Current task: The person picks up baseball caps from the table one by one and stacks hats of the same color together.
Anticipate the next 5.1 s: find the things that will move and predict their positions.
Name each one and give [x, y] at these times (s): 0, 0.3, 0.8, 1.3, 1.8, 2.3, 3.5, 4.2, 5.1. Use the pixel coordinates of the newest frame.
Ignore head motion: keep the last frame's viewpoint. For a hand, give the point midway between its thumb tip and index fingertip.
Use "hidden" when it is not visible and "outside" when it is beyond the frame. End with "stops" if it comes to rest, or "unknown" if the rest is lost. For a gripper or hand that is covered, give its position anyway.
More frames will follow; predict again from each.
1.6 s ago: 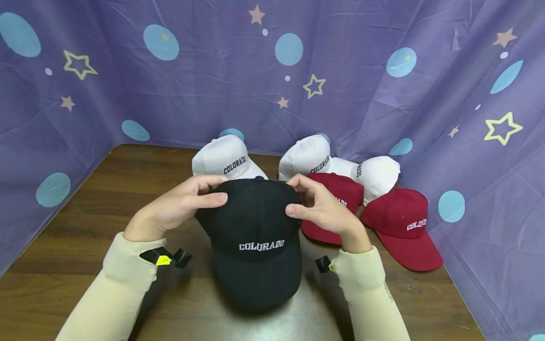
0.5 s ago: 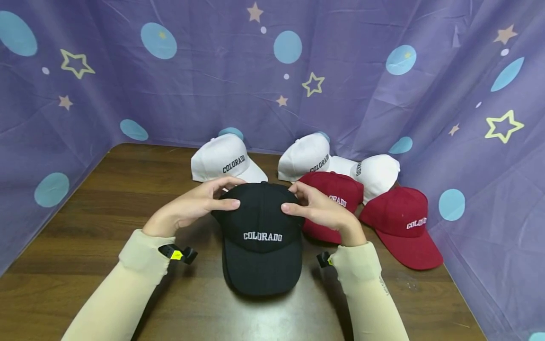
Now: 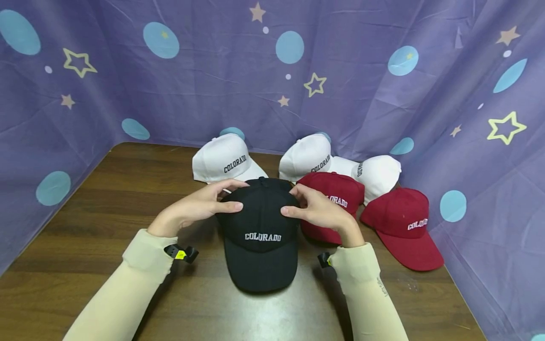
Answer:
left hand: [240, 197] [239, 194] [237, 197] [237, 198] [240, 196] [240, 195] [209, 167] [194, 150] [204, 153]
right hand: [279, 206] [280, 204] [279, 209] [280, 207] [282, 206] [282, 205] [293, 187] [295, 181] [295, 181]

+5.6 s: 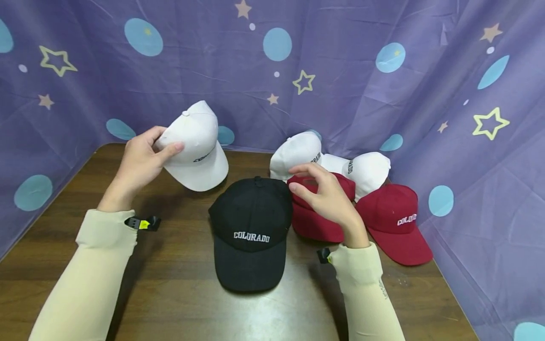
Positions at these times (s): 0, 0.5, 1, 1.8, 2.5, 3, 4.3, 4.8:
white Colorado cap: [195, 147] [174, 161] [168, 178] [186, 224] [196, 239] [165, 253] [134, 229] [128, 231]
left hand: [175, 141] [147, 153] [133, 172] [135, 202] [164, 206] [139, 203] [117, 185] [117, 184]
right hand: [284, 180] [279, 181] [272, 179] [251, 189] [234, 209] [210, 213] [166, 190] [162, 198]

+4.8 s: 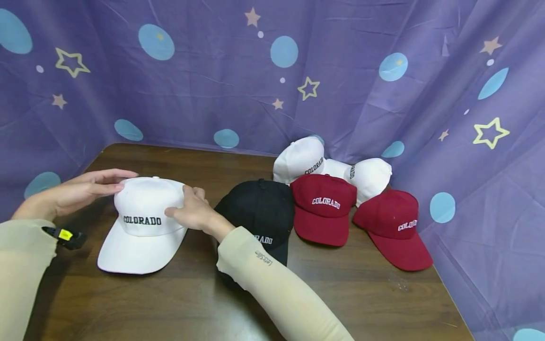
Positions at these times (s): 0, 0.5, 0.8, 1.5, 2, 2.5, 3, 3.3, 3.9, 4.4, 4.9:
white Colorado cap: [146, 224] [181, 235] stops
white Colorado cap: [300, 159] [300, 159] [300, 159] [300, 159] [300, 159] [300, 159] [300, 159] [305, 159] [305, 160] [295, 145] [293, 136]
left hand: [125, 183] [118, 168] [125, 153] [196, 148] [248, 137] [267, 144] [275, 155] [275, 158] [282, 165] [286, 129] [267, 109]
right hand: [168, 197] [171, 183] [212, 166] [308, 158] [318, 159] [327, 161] stops

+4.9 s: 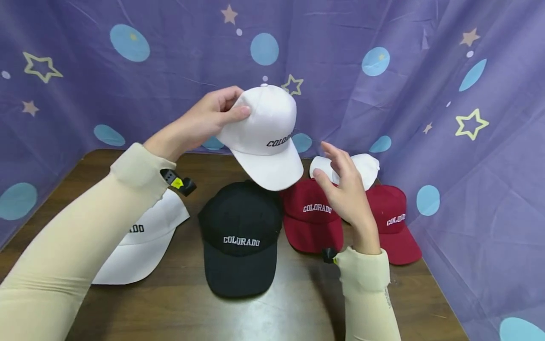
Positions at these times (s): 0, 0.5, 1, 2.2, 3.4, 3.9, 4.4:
white Colorado cap: [265, 137] [254, 184] [248, 215] [188, 239] [112, 233] [120, 236] [119, 236]
left hand: [246, 109] [229, 143] [225, 173] [156, 191] [91, 184] [103, 192] [103, 194]
right hand: [311, 157] [303, 159] [286, 177] [226, 205] [152, 200] [156, 207] [156, 206]

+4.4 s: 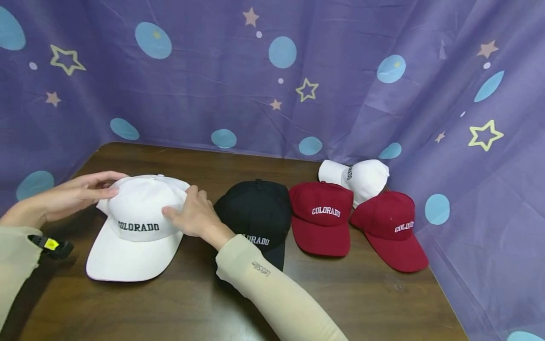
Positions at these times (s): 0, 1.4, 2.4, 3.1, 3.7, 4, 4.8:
white Colorado cap: [139, 227] [139, 223] [126, 210] stops
white Colorado cap: [358, 178] [358, 178] [358, 178] [358, 178] [354, 178] [355, 175] [339, 144]
left hand: [118, 186] [116, 183] [184, 165] [237, 183] [244, 190] [243, 189] [226, 171]
right hand: [170, 200] [165, 206] [336, 158] [382, 166] [375, 171] [374, 163] [378, 132]

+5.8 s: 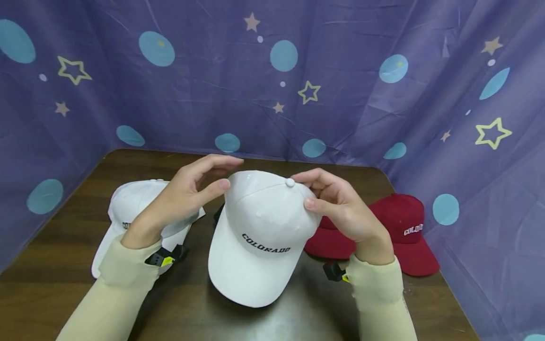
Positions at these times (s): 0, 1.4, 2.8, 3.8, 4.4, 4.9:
white Colorado cap: [262, 235] [246, 242] [138, 220] [139, 232] stops
left hand: [228, 173] [218, 189] [112, 167] [114, 188] stops
right hand: [292, 192] [278, 207] [174, 180] [167, 198] stops

